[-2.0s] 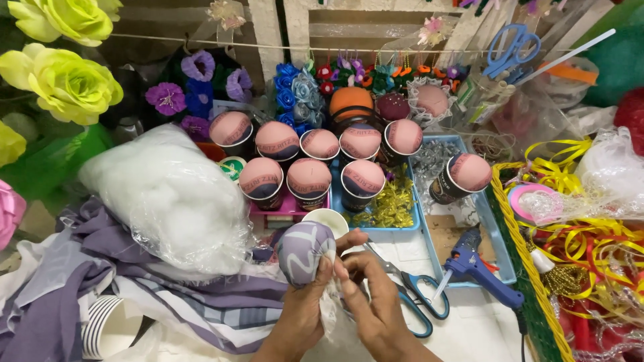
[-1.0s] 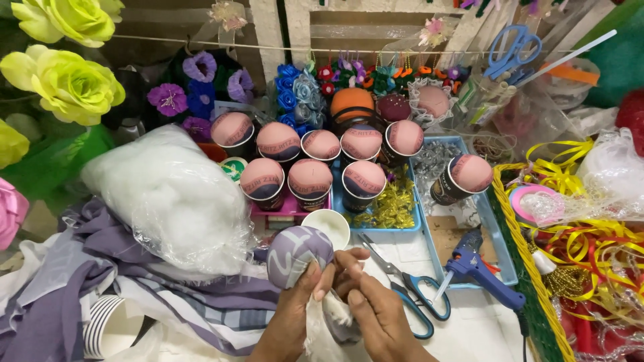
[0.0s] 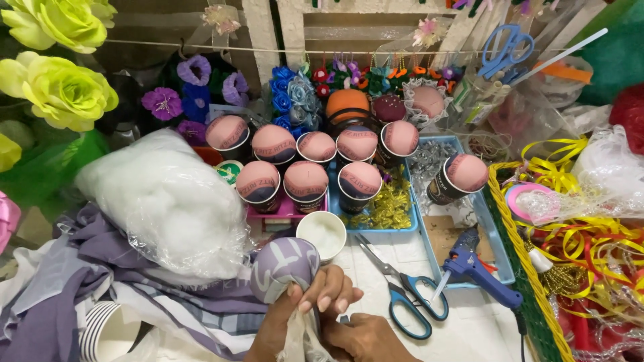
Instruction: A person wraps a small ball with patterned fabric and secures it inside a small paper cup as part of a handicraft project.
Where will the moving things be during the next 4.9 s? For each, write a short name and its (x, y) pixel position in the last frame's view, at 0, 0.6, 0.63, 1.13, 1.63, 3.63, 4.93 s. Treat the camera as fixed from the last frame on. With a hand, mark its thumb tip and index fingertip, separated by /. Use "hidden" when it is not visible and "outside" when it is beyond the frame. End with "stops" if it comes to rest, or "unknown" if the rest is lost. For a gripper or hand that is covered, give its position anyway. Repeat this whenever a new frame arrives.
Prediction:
ball wrapped in purple patterned fabric: (285, 269) (327, 280) (333, 283) (371, 283) (384, 289) (340, 296) (344, 291)
left hand: (298, 284)/(303, 309) (357, 299)/(340, 318) (363, 304)/(345, 322) (376, 312)/(372, 316) (371, 312)/(363, 327) (342, 306)/(338, 272) (366, 340)/(370, 256)
right hand: (329, 341)/(337, 349) (384, 302)/(366, 259) (378, 310)/(363, 248) (349, 310)/(346, 268) (372, 324)/(329, 277) unknown

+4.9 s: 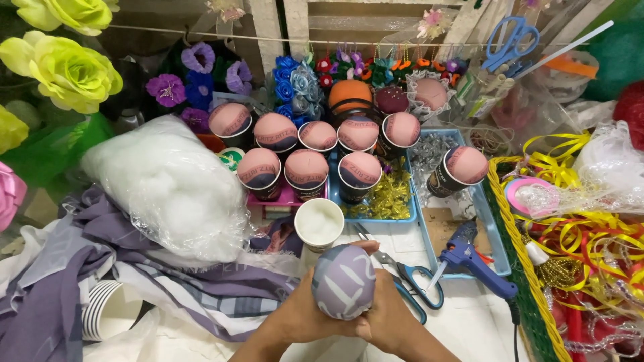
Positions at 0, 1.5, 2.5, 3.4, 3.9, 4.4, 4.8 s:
ball wrapped in purple patterned fabric: (344, 282) (327, 253) (348, 283) (317, 244) (324, 250) (318, 257) (353, 309)
left hand: (365, 328)/(371, 248) (354, 260)/(369, 250) (357, 259)/(364, 257) (350, 248)/(353, 258) (358, 252)/(366, 247) (349, 257)/(355, 273) (378, 293)/(388, 257)
right hand: outside/(338, 359) (357, 288)/(361, 277) (359, 316)/(351, 241) (361, 310)/(350, 306) (349, 287)/(349, 293) (351, 297)/(362, 303) (377, 272)/(369, 263)

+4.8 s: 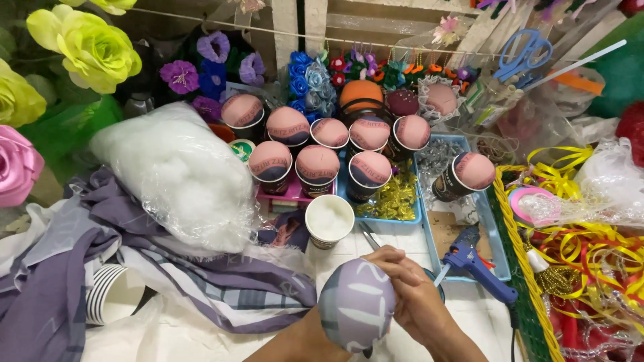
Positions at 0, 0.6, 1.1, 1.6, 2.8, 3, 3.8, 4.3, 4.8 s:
ball wrapped in purple patterned fabric: (356, 304) (355, 291) (327, 275) (341, 278) (349, 273) (366, 286) (359, 272) (366, 272) (360, 269)
left hand: (383, 289)/(393, 254) (393, 319)/(413, 295) (371, 282)/(378, 285) (371, 296)/(381, 270) (376, 291)/(372, 278) (380, 299)/(375, 289) (365, 298)/(370, 279) (369, 291)/(353, 294) (355, 290)/(365, 286)
right hand: (380, 269)/(372, 260) (364, 316)/(352, 279) (356, 309)/(337, 271) (389, 270)/(378, 270) (358, 315)/(365, 229) (345, 318)/(346, 245) (387, 266)/(367, 252) (372, 278)/(366, 254) (375, 291)/(360, 239)

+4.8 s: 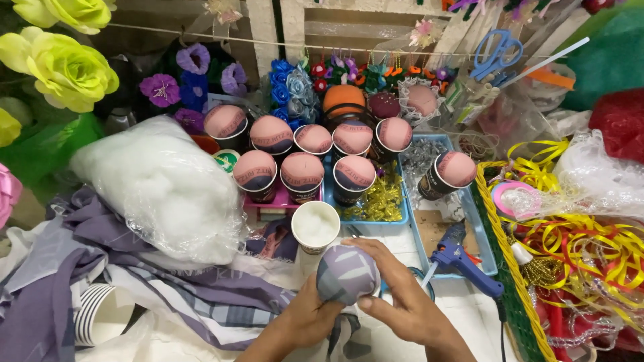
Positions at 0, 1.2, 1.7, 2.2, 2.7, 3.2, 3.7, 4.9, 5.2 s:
ball wrapped in purple patterned fabric: (347, 275) (331, 266) (335, 278) (350, 288) (348, 281) (346, 268) (385, 270) (360, 292) (349, 279)
left hand: (345, 296)/(354, 290) (342, 286)/(341, 302) (347, 296)/(348, 293) (349, 302)/(335, 306) (337, 293)/(330, 292) (337, 289)/(330, 284) (368, 307)/(367, 289) (398, 327)/(370, 247) (385, 296)/(382, 268)
right hand: (360, 297)/(345, 246) (366, 273)/(364, 272) (368, 280)/(354, 259) (373, 280)/(357, 268) (348, 307)/(351, 260) (341, 307)/(360, 229) (371, 289)/(367, 256) unknown

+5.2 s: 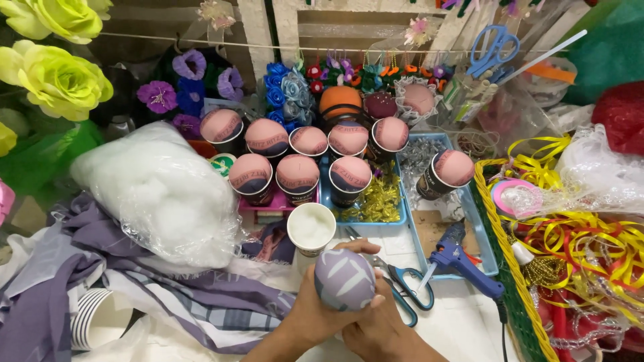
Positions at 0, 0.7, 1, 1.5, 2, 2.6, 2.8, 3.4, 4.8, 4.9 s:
ball wrapped in purple patterned fabric: (344, 281) (340, 272) (339, 272) (334, 274) (341, 286) (294, 218) (252, 255) (325, 269) (341, 223) (341, 222)
left hand: (381, 297)/(378, 269) (369, 285)/(357, 267) (368, 288)/(354, 275) (349, 291)/(341, 280) (350, 297)/(345, 291) (317, 245)/(307, 200) (286, 274)/(277, 227) (334, 285)/(324, 275) (363, 244)/(351, 231) (361, 244)/(350, 230)

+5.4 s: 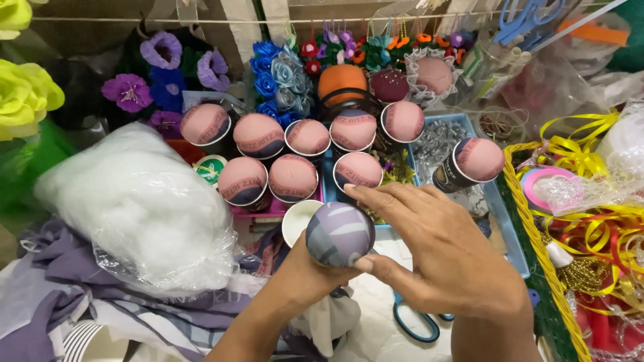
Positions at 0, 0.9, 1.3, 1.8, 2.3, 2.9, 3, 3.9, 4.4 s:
ball wrapped in purple patterned fabric: (339, 234) (339, 236) (319, 219) (332, 232) (343, 233) (261, 224) (262, 222) (303, 218) (316, 220)
paper cup with white stuffing: (306, 225) (306, 225) (306, 225) (306, 225) (306, 225) (313, 233) (315, 240) (413, 184) (423, 189)
left hand: (372, 262)/(356, 248) (365, 259)/(355, 244) (358, 239)/(340, 238) (365, 251)/(348, 236) (346, 260)/(341, 258) (307, 233)/(285, 223) (310, 233)/(290, 218) (335, 233)/(320, 215) (347, 236)/(333, 228)
right hand: (356, 263)/(345, 191) (348, 230)/(336, 216) (348, 224)/(348, 198) (345, 238)/(336, 216) (332, 259)/(319, 209) (310, 249)/(319, 232) (315, 242)/(336, 244) (421, 166)/(443, 200) (437, 169)/(454, 206)

